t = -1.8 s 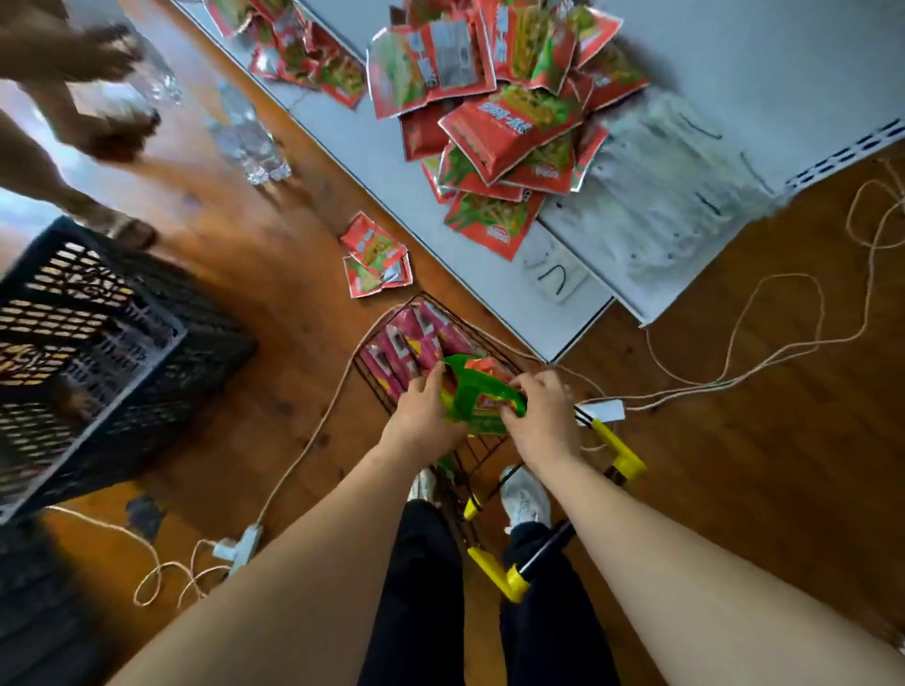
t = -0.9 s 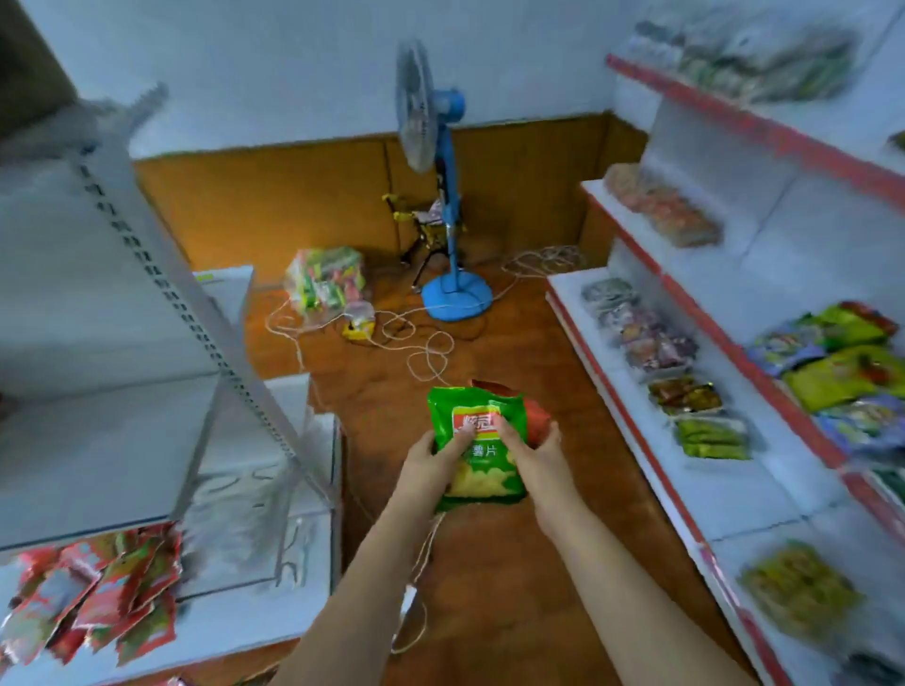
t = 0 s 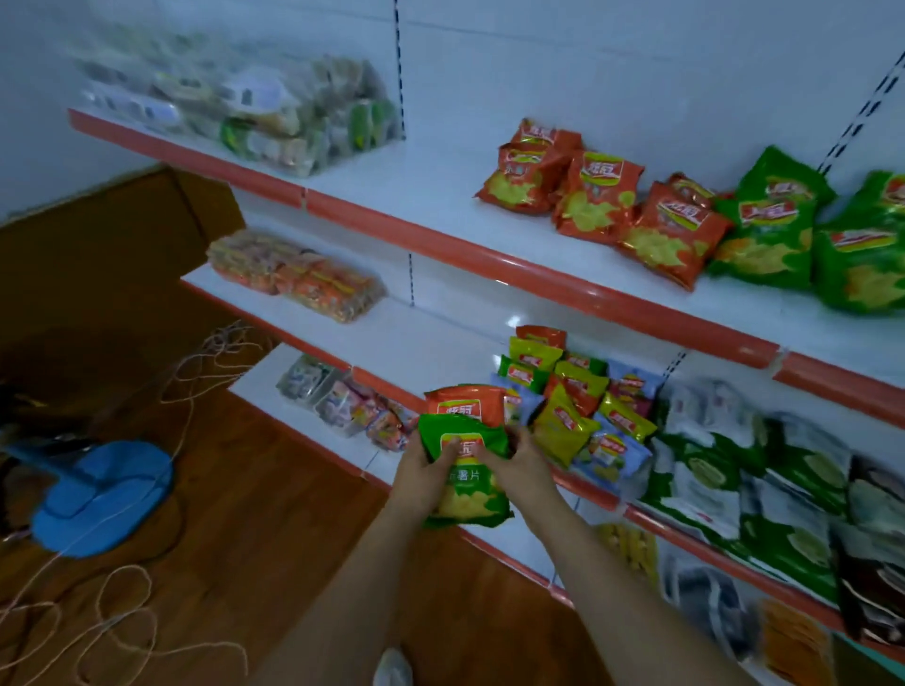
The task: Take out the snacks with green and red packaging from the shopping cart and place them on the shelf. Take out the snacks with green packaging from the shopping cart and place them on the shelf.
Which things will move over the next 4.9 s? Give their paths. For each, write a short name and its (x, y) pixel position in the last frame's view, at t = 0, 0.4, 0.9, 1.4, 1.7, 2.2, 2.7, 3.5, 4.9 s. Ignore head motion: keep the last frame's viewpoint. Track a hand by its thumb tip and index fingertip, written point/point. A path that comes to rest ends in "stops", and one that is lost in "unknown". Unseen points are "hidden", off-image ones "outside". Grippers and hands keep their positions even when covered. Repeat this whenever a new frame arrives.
green and red chip bags: (465, 455) (449, 365) (491, 343) stops
left hand: (456, 437)/(444, 424) (443, 355)/(436, 351) (493, 349)/(485, 342) (517, 385)/(506, 363) (764, 580)/(756, 528) unknown
right hand: (465, 445)/(491, 428) (453, 359)/(468, 356) (503, 345)/(515, 333) (549, 403)/(579, 396) (822, 628)/(868, 637) unknown

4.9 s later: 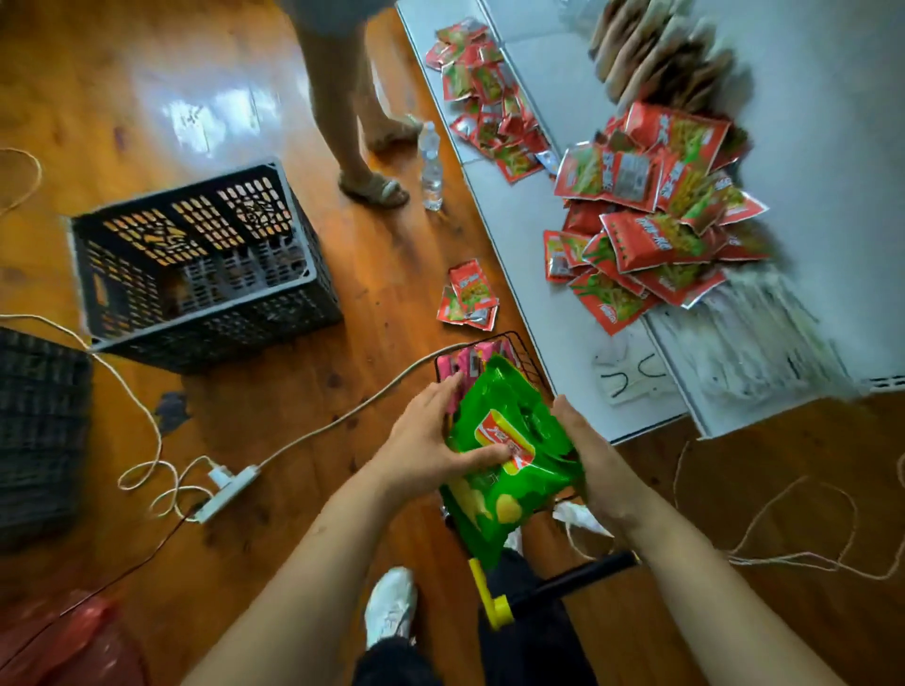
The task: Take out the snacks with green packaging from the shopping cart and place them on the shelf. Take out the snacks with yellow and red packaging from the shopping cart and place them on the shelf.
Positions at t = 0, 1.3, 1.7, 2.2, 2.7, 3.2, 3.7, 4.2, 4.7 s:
green chip bags: (509, 455) hidden hidden outside outside outside stops

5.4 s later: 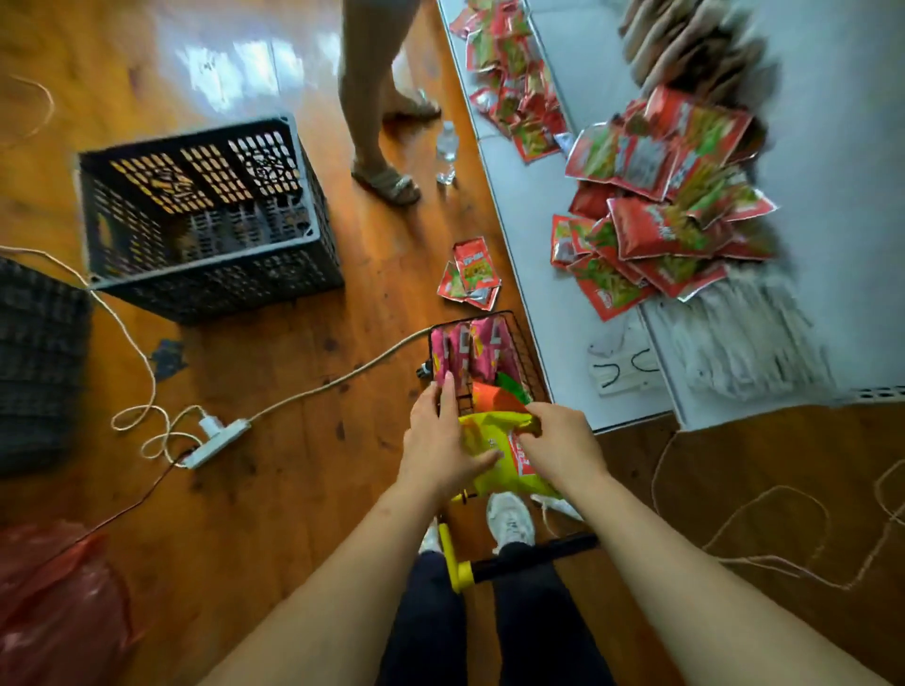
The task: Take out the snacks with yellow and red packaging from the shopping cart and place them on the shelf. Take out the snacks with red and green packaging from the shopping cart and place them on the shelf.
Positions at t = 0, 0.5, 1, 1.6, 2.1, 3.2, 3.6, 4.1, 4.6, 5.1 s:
yellow and red chip bags: (501, 443) hidden hidden hidden hidden outside stops

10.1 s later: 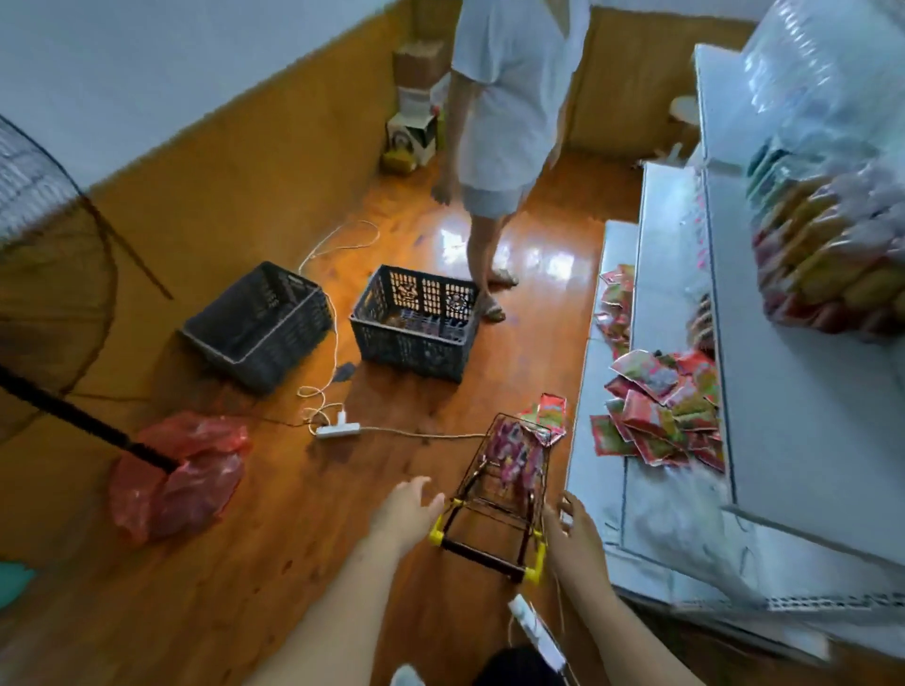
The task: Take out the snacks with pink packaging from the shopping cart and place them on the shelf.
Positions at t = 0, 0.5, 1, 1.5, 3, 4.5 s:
pink chip bags: (525, 461) (525, 461) (524, 461) (552, 437) hidden hidden
left hand: (444, 494)/(432, 477) (505, 453)/(496, 448) (512, 473)/(507, 455) (523, 433)/(536, 429) unknown
right hand: (543, 502)/(561, 488) (523, 465)/(539, 465) (524, 470)/(528, 471) (550, 442)/(561, 449) unknown

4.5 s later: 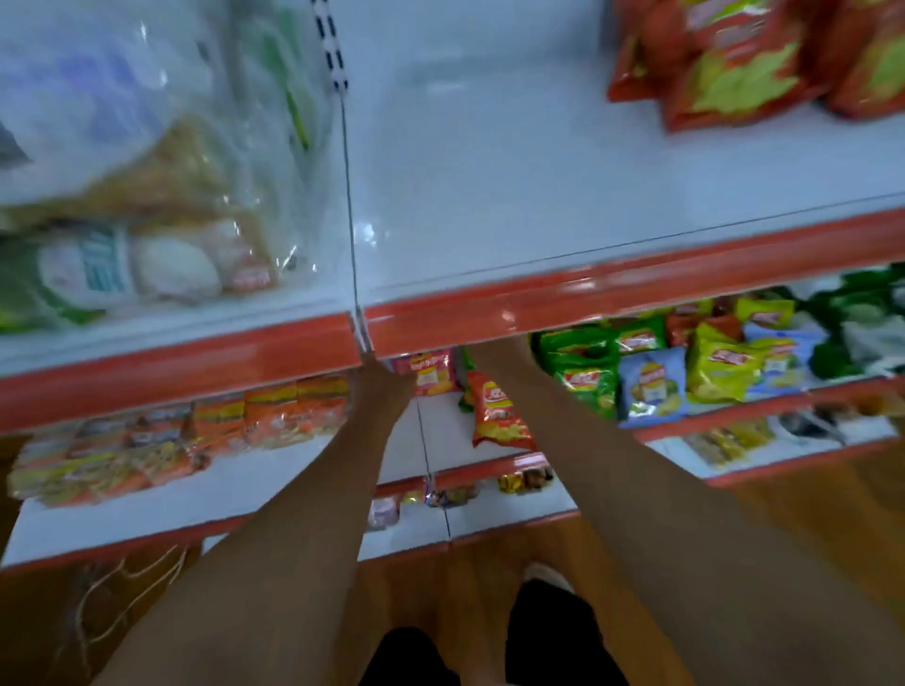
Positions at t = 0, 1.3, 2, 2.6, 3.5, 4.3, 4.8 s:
pink chip bags: (430, 372) hidden hidden hidden hidden (421, 356) (421, 356)
pink chip bags: outside outside outside outside hidden outside (525, 512)

